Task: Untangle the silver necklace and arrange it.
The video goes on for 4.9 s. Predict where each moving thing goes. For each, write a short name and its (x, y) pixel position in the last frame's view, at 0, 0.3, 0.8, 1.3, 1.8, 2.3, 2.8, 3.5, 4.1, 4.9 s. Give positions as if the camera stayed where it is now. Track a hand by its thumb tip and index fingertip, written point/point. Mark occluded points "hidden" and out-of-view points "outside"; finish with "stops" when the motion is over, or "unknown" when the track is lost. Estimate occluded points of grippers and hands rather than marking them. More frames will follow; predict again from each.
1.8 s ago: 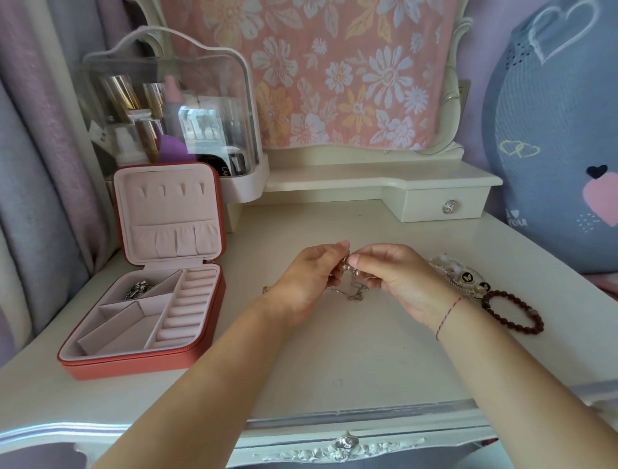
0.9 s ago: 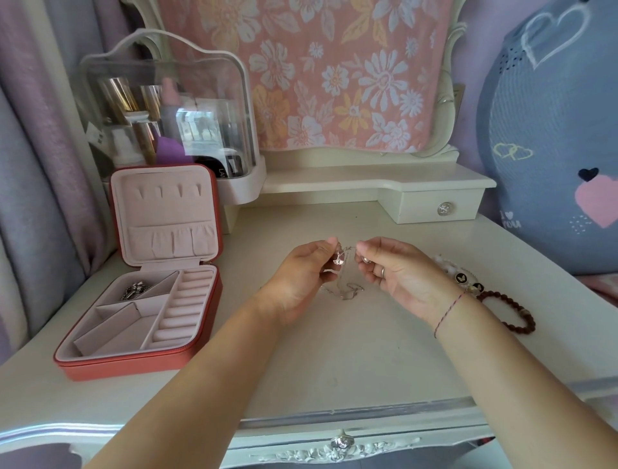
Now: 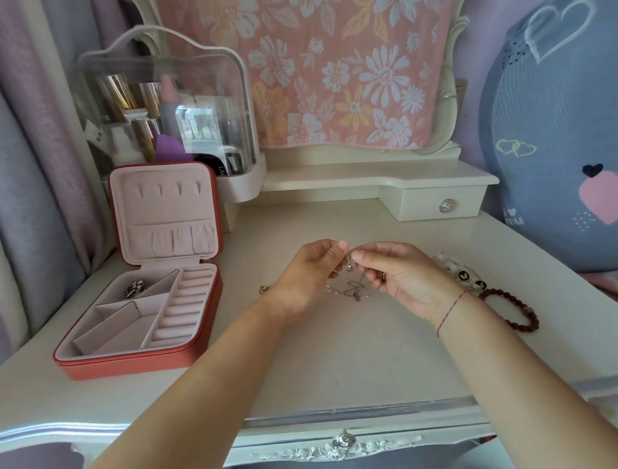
left hand: (346, 239)/(351, 260) (356, 255)/(357, 268) (347, 252)/(342, 251) (341, 254)/(345, 243) (338, 249)/(338, 240) (360, 259)/(358, 253) (365, 266)/(369, 269) (346, 248)/(353, 257) (339, 239)/(343, 254) (355, 251)/(339, 251)
right hand: (349, 258)/(348, 256) (355, 249)/(350, 248) (353, 253)/(353, 255) (350, 254)/(349, 255) (352, 266)/(348, 255) (362, 250)/(363, 239) (360, 249)/(362, 240) (356, 255)/(359, 246) (369, 242)/(373, 233) (350, 253)/(350, 251)

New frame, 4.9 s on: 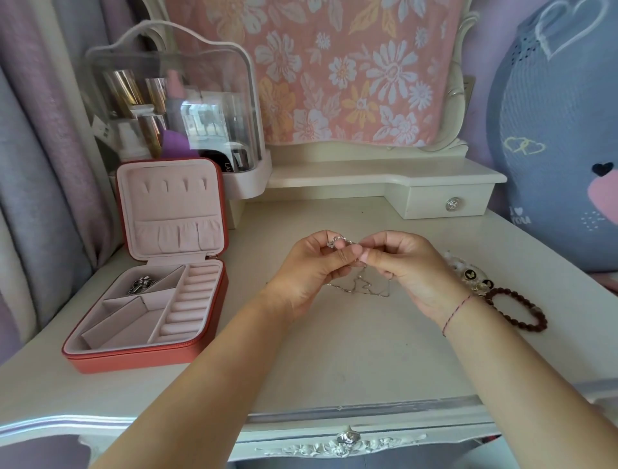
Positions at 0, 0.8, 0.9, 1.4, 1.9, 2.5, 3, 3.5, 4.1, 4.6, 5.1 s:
silver chain necklace: (359, 270) (352, 264) (353, 265) (351, 265) (337, 265) (339, 246) (325, 237) (335, 269) (347, 270) stops
left hand: (362, 248)/(345, 248) (361, 254)/(341, 245) (356, 252)/(340, 245) (353, 250)/(337, 244) (336, 245)/(325, 238) (314, 227)/(298, 226) (318, 234)/(311, 233) (328, 219)/(325, 236) (350, 231)/(344, 247) (357, 258)/(343, 252) (355, 254)/(341, 249)
right hand: (356, 251)/(356, 248) (360, 243)/(365, 247) (361, 243)/(366, 245) (353, 252)/(355, 251) (389, 227)/(394, 233) (439, 199)/(437, 216) (437, 205)/(446, 224) (366, 245)/(373, 256) (352, 249)/(352, 248) (352, 243)/(352, 250) (350, 251)/(354, 255)

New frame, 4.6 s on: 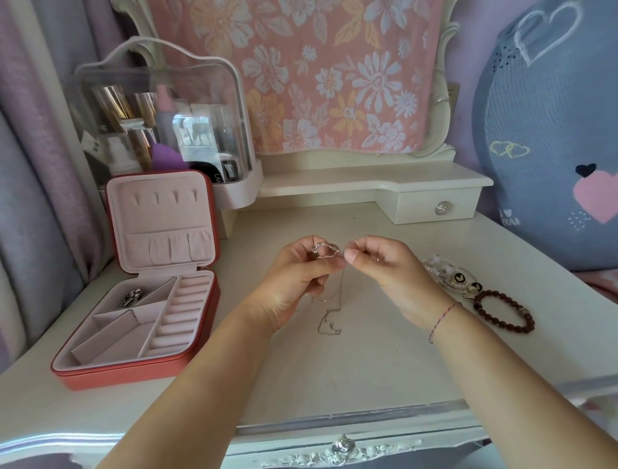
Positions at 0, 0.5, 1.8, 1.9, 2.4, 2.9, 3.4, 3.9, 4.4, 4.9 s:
silver chain necklace: (338, 277) (339, 278) (341, 278) (336, 277) (328, 271) (333, 264) (371, 265) (362, 273) (345, 272) (344, 282)
left hand: (345, 266)/(331, 260) (344, 261)/(329, 257) (338, 268)/(333, 258) (336, 266)/(326, 256) (332, 248)/(322, 252) (330, 244)/(324, 247) (338, 251)/(336, 248) (357, 263)/(359, 268) (334, 245)/(337, 261) (344, 244)/(337, 274)
right hand: (341, 251)/(341, 258) (339, 258)/(342, 262) (353, 248)/(351, 253) (354, 247)/(352, 254) (371, 232)/(374, 237) (380, 227)/(381, 225) (380, 234)/(371, 218) (376, 237)/(361, 221) (362, 256)/(356, 248) (332, 268)/(343, 262)

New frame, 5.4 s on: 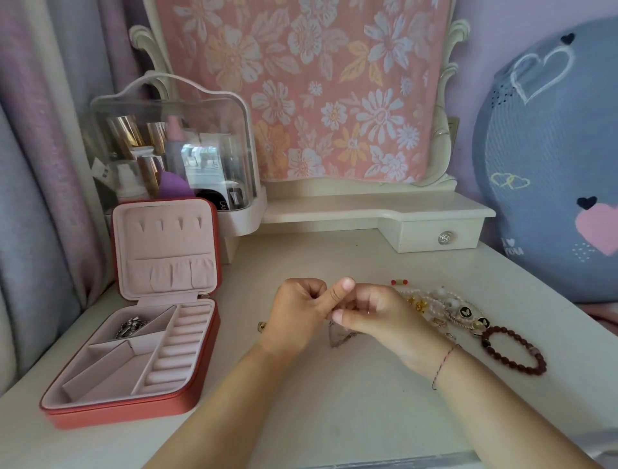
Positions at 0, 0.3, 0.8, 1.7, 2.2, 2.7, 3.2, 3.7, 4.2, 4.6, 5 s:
silver chain necklace: (337, 326) (337, 310) (328, 313) (338, 312) (348, 311) (343, 311) (342, 311) (349, 313) (348, 311) (355, 306) (371, 297)
left hand: (354, 278)/(323, 314) (317, 250)/(307, 297) (317, 254)/(314, 301) (327, 259)/(332, 294) (351, 286)/(349, 292) (349, 290)/(347, 290) (344, 288)/(347, 298) (345, 290)/(353, 299) (349, 293)/(355, 301) (340, 288)/(342, 297) (330, 265)/(322, 289)
right hand: (330, 314)/(327, 313) (350, 295)/(345, 291) (357, 307)/(344, 312) (347, 292)/(348, 297) (355, 284)/(352, 290) (347, 291)/(348, 291) (350, 293)/(352, 299) (346, 295)/(347, 292) (350, 297)/(353, 303) (356, 297)/(364, 290) (375, 277)/(384, 272)

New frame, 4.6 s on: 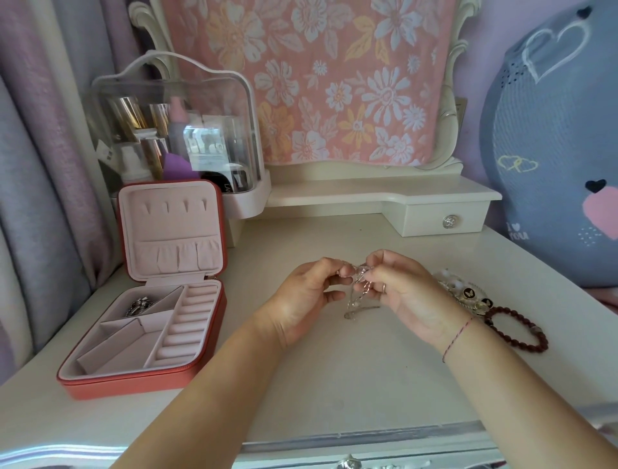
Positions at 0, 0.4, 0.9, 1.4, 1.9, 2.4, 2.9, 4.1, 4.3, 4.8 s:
silver chain necklace: (359, 285) (376, 276) (382, 274) (376, 269) (370, 263) (370, 269) (373, 265) (361, 270) (362, 272) (369, 273)
left hand: (345, 268)/(347, 277) (335, 245)/(327, 269) (305, 232)/(299, 254) (316, 254)/(319, 254) (294, 226)/(319, 259) (300, 227)/(344, 276) (315, 279)/(335, 269) (358, 269)/(361, 271) (354, 266)/(361, 271) (365, 277)/(368, 275)
right hand: (361, 277)/(369, 270) (380, 258)/(388, 252) (390, 250)/(398, 245) (386, 250)/(401, 246) (394, 243)/(404, 242) (398, 242)/(403, 246) (393, 242)/(402, 245) (388, 243)/(393, 243) (397, 243)/(397, 241) (390, 243)/(387, 247)

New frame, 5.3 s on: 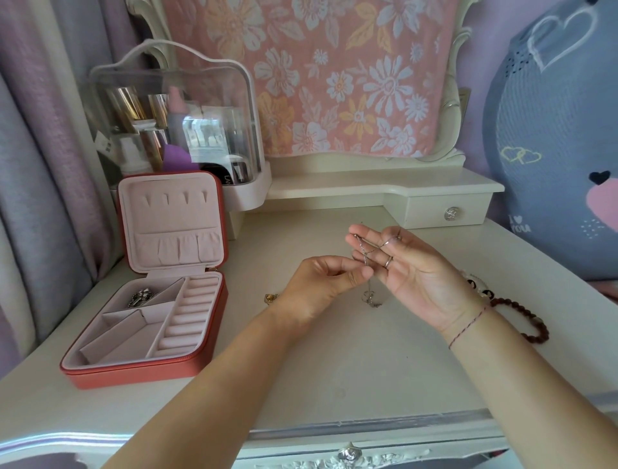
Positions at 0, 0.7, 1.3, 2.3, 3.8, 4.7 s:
silver chain necklace: (368, 264) (362, 275) (365, 283) (367, 290) (364, 288) (369, 283)
left hand: (372, 270)/(374, 268) (354, 252)/(359, 267) (343, 263)/(346, 273) (351, 262)/(349, 266) (355, 263)/(360, 265) (355, 266)/(363, 264)
right hand: (387, 236)/(387, 240) (364, 260)/(355, 258) (361, 258)/(362, 261) (353, 263)/(352, 266) (355, 261)/(353, 256) (366, 249)/(364, 252)

